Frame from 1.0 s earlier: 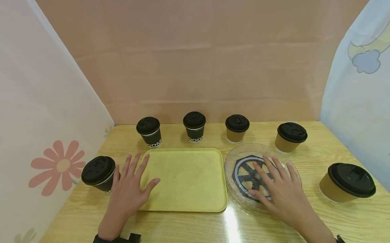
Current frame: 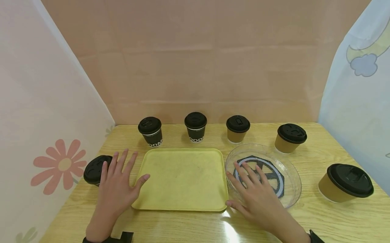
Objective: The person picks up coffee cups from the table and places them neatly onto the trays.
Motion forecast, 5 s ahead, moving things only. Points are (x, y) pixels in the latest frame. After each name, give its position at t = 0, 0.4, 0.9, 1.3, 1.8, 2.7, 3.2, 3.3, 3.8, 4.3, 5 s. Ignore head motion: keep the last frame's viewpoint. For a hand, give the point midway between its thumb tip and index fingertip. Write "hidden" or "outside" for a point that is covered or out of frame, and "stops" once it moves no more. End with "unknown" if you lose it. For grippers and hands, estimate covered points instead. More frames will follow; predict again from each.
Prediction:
black paper cup with black lid: (99, 173) (99, 173) (99, 173) (99, 173) (106, 173) (107, 173) (107, 171) (107, 170) (117, 164) (130, 156) (149, 151)
left hand: (144, 165) (136, 164) (129, 163) (122, 162) (119, 161) (115, 163) (115, 161) (115, 160) (123, 155) (138, 148) (157, 144)
right hand: (229, 189) (219, 195) (213, 204) (209, 206) (209, 211) (219, 211) stops

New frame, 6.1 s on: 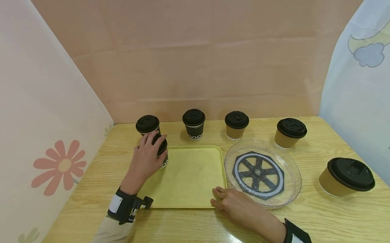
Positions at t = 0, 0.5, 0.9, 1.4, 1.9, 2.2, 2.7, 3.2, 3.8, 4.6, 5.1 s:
left hand: (168, 144) (167, 145) (168, 145) (168, 143) (160, 134) (156, 129) (151, 123) (151, 121) (153, 124) stops

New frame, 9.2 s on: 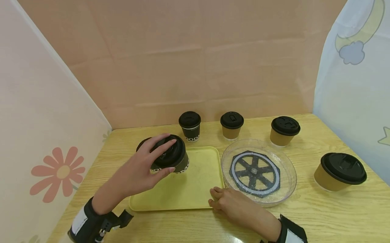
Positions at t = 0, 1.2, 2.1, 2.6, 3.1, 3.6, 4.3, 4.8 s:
black paper cup with black lid: (171, 154) (176, 178) stops
left hand: (177, 158) (183, 179) (183, 180) (164, 182) (152, 193) (155, 197) stops
right hand: (214, 210) (214, 211) (214, 209) (215, 209) (215, 209) (215, 209) (215, 209) (212, 196)

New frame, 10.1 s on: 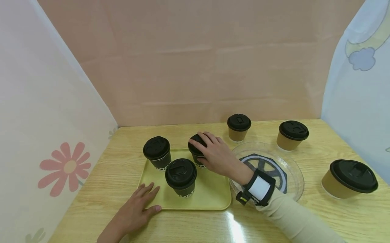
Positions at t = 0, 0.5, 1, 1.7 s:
right hand: (196, 152) (196, 151) (202, 144) (227, 122)

